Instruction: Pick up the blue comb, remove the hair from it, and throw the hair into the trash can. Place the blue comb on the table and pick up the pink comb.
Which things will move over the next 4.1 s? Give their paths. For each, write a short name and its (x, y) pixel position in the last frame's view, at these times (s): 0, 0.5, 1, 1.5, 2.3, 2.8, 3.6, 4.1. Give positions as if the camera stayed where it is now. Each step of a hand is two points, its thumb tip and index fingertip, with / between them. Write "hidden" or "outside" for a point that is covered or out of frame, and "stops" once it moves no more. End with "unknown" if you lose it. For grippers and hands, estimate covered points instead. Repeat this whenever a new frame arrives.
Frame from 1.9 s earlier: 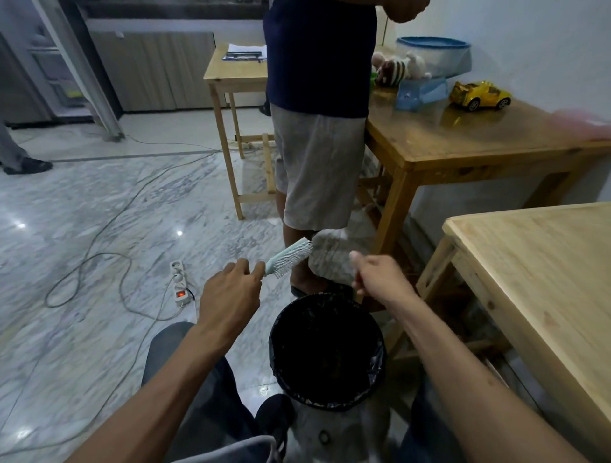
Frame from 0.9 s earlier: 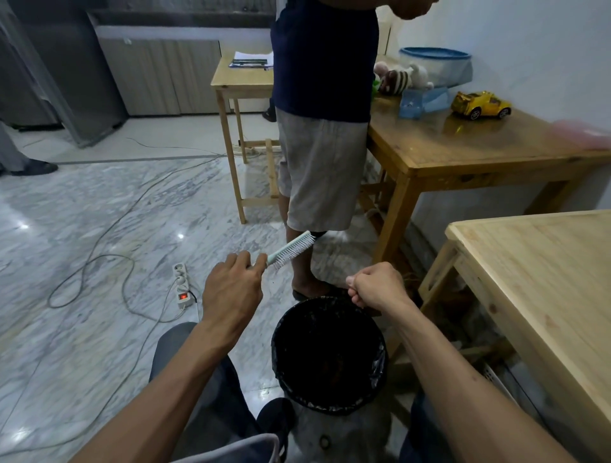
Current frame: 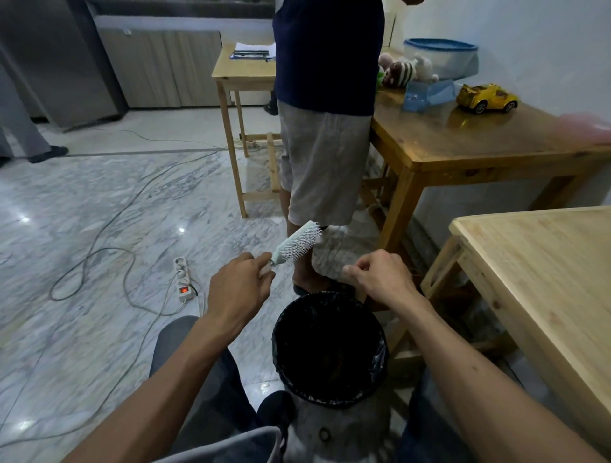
light blue hairbrush: (274, 261) (315, 258) (443, 218) outside outside outside stops
left hand: (272, 268)/(270, 255) (318, 265)/(317, 264) (427, 240)/(428, 220) outside outside outside unknown
right hand: (347, 267)/(352, 276) (349, 234)/(351, 234) (493, 190)/(487, 194) outside outside unknown

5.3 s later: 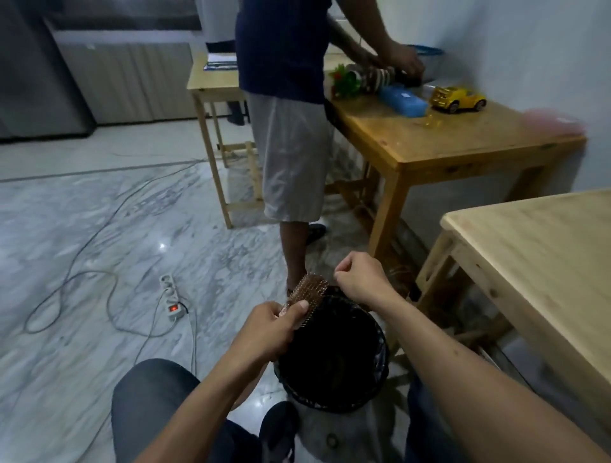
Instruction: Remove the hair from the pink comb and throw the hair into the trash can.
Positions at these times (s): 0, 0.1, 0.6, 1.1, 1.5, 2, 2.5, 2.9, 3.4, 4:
pink hairbrush: (282, 320) (278, 323) (294, 320) (278, 326) (269, 330) (284, 314) (268, 317) (282, 311) (276, 320) (292, 317)
clump of brown hair: (308, 292) (306, 294) (317, 299) (327, 290) (326, 293) (333, 307) (341, 298) (321, 317) (334, 295) (330, 318)
left hand: (305, 300)/(289, 320) (303, 302)/(288, 324) (315, 304)/(298, 322) (295, 314)/(276, 339) (286, 318)/(267, 341) (306, 300)/(283, 319) (290, 301)/(272, 326) (307, 290)/(291, 314) (285, 287)/(284, 313) (297, 294)/(303, 310)
right hand: (344, 275)/(336, 283) (347, 275)/(338, 281) (328, 281)/(330, 285) (343, 256)/(344, 274) (365, 272)/(366, 278) (342, 265)/(349, 254) (367, 278)/(369, 290) (321, 295)/(322, 290) (364, 290)/(363, 295) (334, 284)/(334, 287)

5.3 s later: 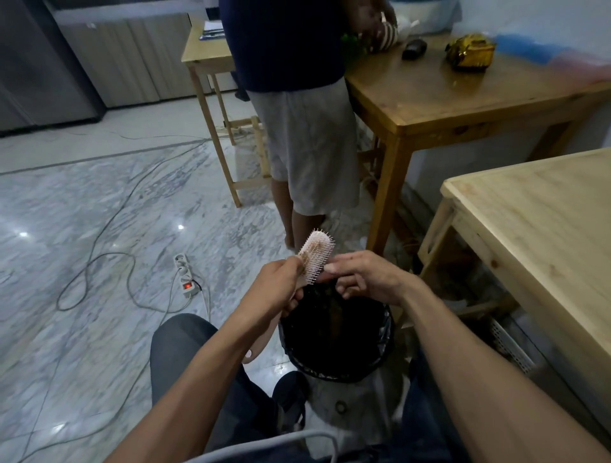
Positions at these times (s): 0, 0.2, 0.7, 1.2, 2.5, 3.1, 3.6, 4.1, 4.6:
pink hairbrush: (294, 286) (283, 288) (254, 279) (279, 284) (305, 275) (292, 271) (302, 273) (279, 269) (301, 264)
clump of brown hair: (334, 307) (341, 301) (354, 308) hidden hidden hidden hidden hidden hidden
left hand: (298, 259)/(305, 278) (286, 260)/(293, 278) (260, 248)/(267, 268) (286, 283)/(285, 271) (310, 277)/(317, 263) (302, 267)/(302, 255) (307, 271)/(313, 262) (282, 265)/(284, 258) (305, 263)/(312, 246)
right hand: (323, 272)/(315, 270) (350, 252)/(346, 258) (374, 250)/(378, 251) (340, 231)/(342, 242) (340, 246)/(337, 249) (353, 221)/(348, 241) (327, 240)/(343, 263) (348, 252)/(337, 250) (324, 234)/(321, 237)

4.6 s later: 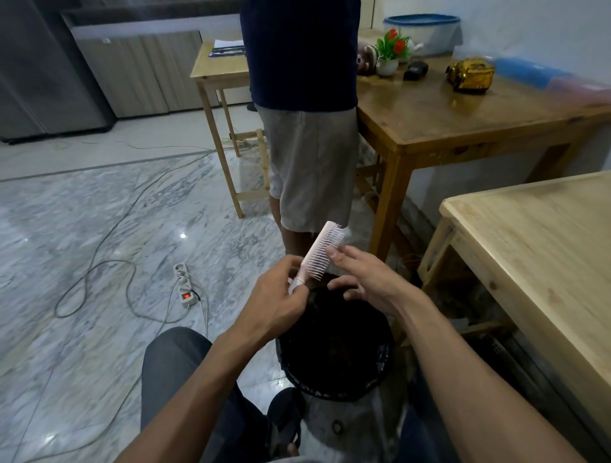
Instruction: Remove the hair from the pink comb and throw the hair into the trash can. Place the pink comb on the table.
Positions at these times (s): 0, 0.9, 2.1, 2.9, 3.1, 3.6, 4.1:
pink hairbrush: (299, 280) (283, 272) (312, 266) (561, 215) outside outside outside
left hand: (303, 279)/(310, 261) (275, 291)/(290, 262) (317, 265)/(316, 251) (545, 250)/(530, 226) outside outside outside
right hand: (322, 250)/(319, 253) (339, 253)/(338, 268) (332, 234)/(332, 230) outside outside outside outside

